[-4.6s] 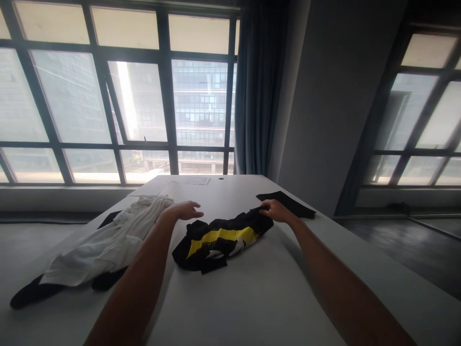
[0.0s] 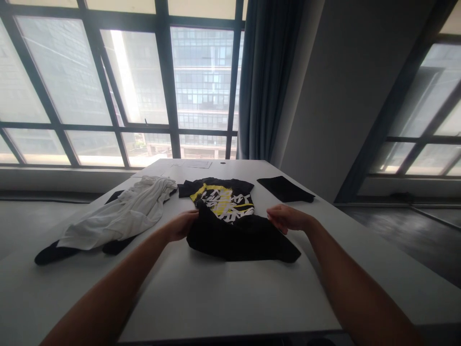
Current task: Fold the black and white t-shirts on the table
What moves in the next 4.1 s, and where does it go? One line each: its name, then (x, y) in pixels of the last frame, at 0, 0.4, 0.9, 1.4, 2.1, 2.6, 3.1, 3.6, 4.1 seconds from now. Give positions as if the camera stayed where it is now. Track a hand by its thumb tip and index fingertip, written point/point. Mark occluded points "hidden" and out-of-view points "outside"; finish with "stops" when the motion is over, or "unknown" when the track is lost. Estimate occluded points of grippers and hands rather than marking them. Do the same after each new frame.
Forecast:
black t-shirt with yellow and white print: (230, 220) (221, 226) (222, 226) (221, 225) (229, 223) (231, 225) (223, 219) (227, 221) (232, 230)
right hand: (267, 211)/(272, 221) (257, 212)/(258, 213) (253, 218)/(249, 213) (255, 217)/(254, 215) (271, 214)/(270, 211) (265, 215)/(267, 216) (252, 221)/(250, 211) (255, 226)/(254, 211) (271, 245)/(267, 224)

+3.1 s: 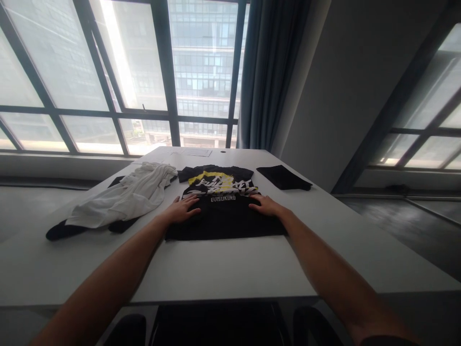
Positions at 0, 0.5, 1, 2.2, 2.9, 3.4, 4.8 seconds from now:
black t-shirt with yellow and white print: (222, 204) (225, 206) (230, 214) (231, 226) (228, 229) stops
left hand: (200, 210)/(200, 200) (201, 222)/(202, 205) (201, 232)/(203, 212) (200, 183)/(199, 181) (196, 180)/(190, 177) (195, 179)/(189, 177) (186, 178)/(179, 177)
right hand: (249, 206)/(248, 197) (252, 211)/(251, 197) (267, 227)/(263, 209) (255, 181)/(256, 185) (240, 176)/(242, 177) (257, 166)/(258, 166) (262, 178)/(268, 177)

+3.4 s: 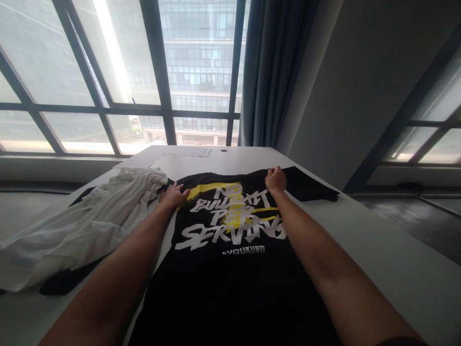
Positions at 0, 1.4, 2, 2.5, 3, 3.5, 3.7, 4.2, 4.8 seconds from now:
black t-shirt with yellow and white print: (232, 255) (233, 253) (233, 252) (249, 248) (256, 245) (232, 247) (233, 246) (232, 247) (244, 242)
left hand: (189, 189)/(183, 185) (177, 188)/(169, 186) (186, 186)/(179, 181) (209, 196)/(205, 189) (206, 194)/(202, 188) (193, 185)/(196, 189) (195, 183)/(194, 193) (203, 191)/(203, 189) (200, 194)/(193, 187)
right hand: (269, 170)/(269, 170) (274, 185)/(280, 183) (278, 173)/(282, 175) (281, 184)/(283, 173) (274, 163)/(276, 166) (194, 184)/(199, 178) (202, 191)/(205, 189) (209, 192)/(210, 190) (270, 188)/(271, 181)

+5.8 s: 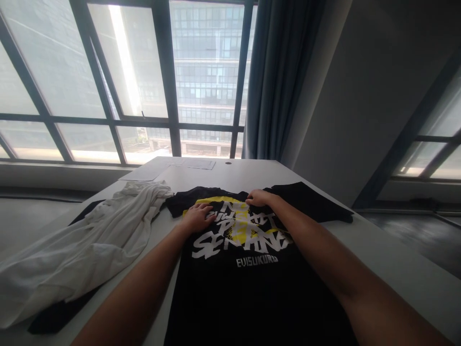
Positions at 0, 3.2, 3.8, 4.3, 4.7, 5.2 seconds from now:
black t-shirt with yellow and white print: (245, 264) (220, 320) outside (228, 248) (216, 256) (222, 259)
left hand: (214, 216)/(212, 208) (176, 276)/(181, 259) (76, 339)/(134, 274) (188, 173)/(190, 166) (205, 235)/(203, 214) (219, 247)/(214, 227)
right hand: (245, 203)/(246, 202) (295, 280)/(271, 245) (372, 225)/(361, 227) (280, 161)/(282, 158) (252, 239)/(250, 217) (274, 227)/(284, 227)

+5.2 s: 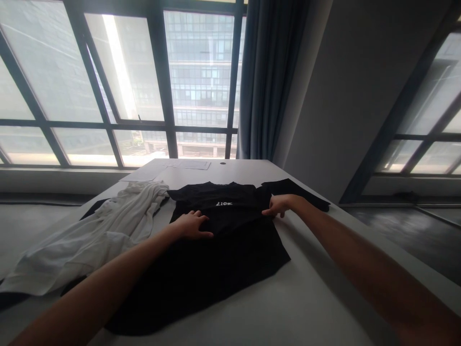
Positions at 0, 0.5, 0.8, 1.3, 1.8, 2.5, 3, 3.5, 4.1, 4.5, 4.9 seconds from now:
black t-shirt with yellow and white print: (216, 242) (222, 238) (225, 235) (226, 234) (223, 219) (225, 221) (233, 255) (236, 249) (234, 249) (239, 244) (245, 247)
left hand: (214, 233)/(210, 218) (189, 205)/(183, 195) (196, 208)/(193, 196) (211, 217)/(205, 205) (205, 198)/(201, 192) (199, 273)/(202, 260) (204, 342)/(206, 333) (177, 197)/(173, 196) (176, 195)/(172, 197) (204, 179)/(204, 170) (211, 192)/(210, 190)
right hand: (261, 216)/(271, 216) (272, 184)/(272, 181) (258, 198)/(260, 186) (256, 222)/(255, 208) (246, 203)/(248, 196) (276, 228)/(269, 217) (324, 261)/(307, 255) (258, 208)/(255, 203) (260, 212)/(258, 207) stops

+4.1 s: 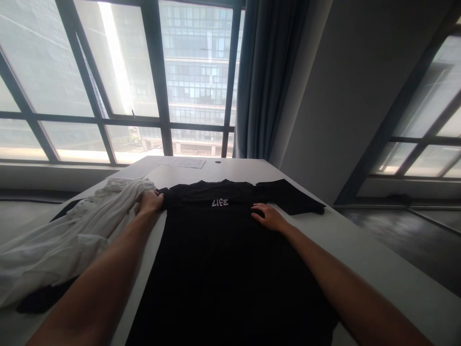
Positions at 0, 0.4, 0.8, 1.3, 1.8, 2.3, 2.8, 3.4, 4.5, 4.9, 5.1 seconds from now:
black t-shirt with yellow and white print: (223, 255) (229, 249) (234, 252) (234, 248) (234, 252) (233, 244) (236, 243) (229, 240) (228, 245) stops
left hand: (164, 196)/(160, 197) (194, 179)/(195, 170) (202, 193)/(200, 190) (198, 193)/(194, 189) (205, 200)/(201, 194) (205, 201)/(200, 196) (206, 203)/(206, 198) (206, 203)/(205, 198) (205, 199)/(202, 195) (200, 196)/(203, 193) (199, 199)/(203, 194)
right hand: (252, 215)/(250, 210) (252, 215)/(250, 209) (252, 215)/(251, 209) (252, 214)/(250, 209) (253, 213)/(252, 209) (267, 192)/(271, 195) (259, 196)/(267, 193) (212, 192)/(214, 184) (213, 197)/(216, 193) (214, 194)/(210, 192) (219, 204)/(219, 202)

